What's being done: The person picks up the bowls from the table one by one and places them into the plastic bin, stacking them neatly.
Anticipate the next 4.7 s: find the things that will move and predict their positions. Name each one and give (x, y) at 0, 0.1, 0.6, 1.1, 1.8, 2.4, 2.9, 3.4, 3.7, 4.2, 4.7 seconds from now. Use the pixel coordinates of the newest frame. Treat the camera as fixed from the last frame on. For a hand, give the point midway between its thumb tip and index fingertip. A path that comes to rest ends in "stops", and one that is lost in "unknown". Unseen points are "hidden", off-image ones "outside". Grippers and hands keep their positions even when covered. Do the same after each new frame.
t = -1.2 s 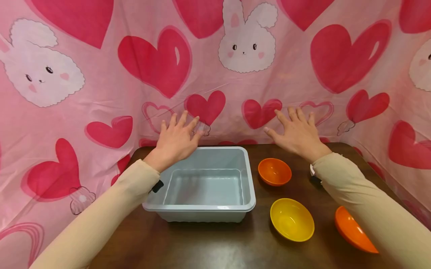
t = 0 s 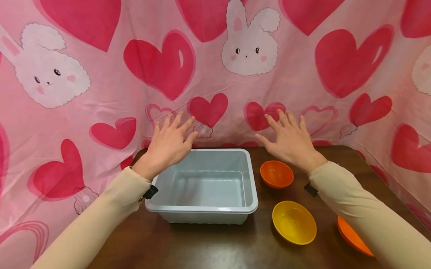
left hand: (194, 127) (193, 127) (188, 128) (175, 131) (158, 143) (157, 156) (156, 161) (157, 166) (156, 168) (157, 170) (155, 173)
right hand: (263, 126) (262, 127) (260, 131) (262, 136) (264, 143) (268, 150) (271, 156) (278, 164) (286, 174) (288, 185) (291, 197)

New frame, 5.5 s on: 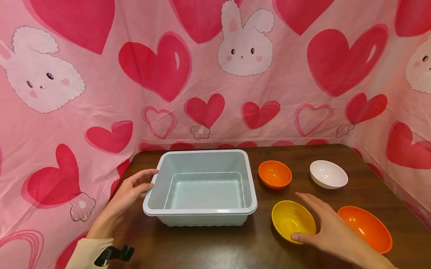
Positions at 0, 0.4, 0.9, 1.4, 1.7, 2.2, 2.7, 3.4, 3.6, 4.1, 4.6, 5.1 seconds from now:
yellow bowl: (294, 222) (294, 222) (293, 222) (293, 220) (293, 219) (292, 218) (292, 218) (291, 219) (291, 218) (291, 214) (291, 210) (290, 208)
right hand: (294, 216) (295, 223) (295, 226) (296, 223) (296, 222) (295, 221) (294, 220) (294, 218) (295, 217) (295, 213) (296, 209) (296, 206)

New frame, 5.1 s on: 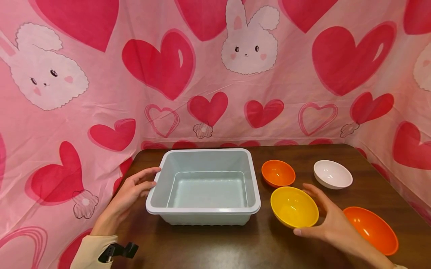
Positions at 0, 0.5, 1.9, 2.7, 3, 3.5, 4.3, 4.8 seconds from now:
yellow bowl: (294, 208) (293, 200) (282, 177) (265, 169) (259, 166) (250, 164) (245, 161) (236, 159)
right hand: (300, 206) (299, 199) (289, 175) (270, 165) (264, 163) (256, 160) (248, 158) (241, 155)

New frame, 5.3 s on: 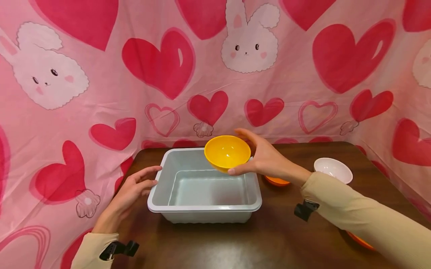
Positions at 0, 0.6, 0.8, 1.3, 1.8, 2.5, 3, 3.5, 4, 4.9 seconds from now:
yellow bowl: (228, 154) (213, 151) (210, 150) (200, 151) (192, 153) (187, 159) (184, 165) (184, 170) (182, 173) (184, 179)
right hand: (232, 150) (216, 148) (211, 147) (202, 146) (194, 149) (187, 155) (184, 162) (185, 167) (183, 170) (186, 178)

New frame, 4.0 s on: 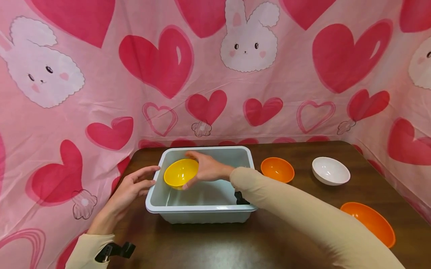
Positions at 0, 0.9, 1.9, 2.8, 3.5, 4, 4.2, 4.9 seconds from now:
yellow bowl: (181, 173) (183, 179) (185, 182) stops
right hand: (182, 170) (185, 178) (187, 182) stops

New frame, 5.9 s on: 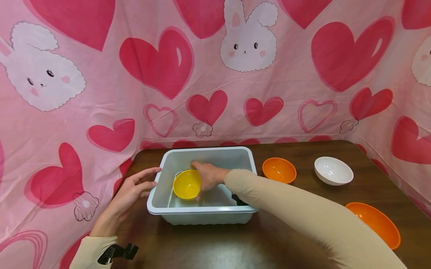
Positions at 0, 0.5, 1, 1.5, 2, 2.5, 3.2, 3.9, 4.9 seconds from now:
right hand: (191, 182) (192, 182) (193, 171) (211, 175) (249, 194) (282, 202) (321, 206) (357, 209) (381, 215)

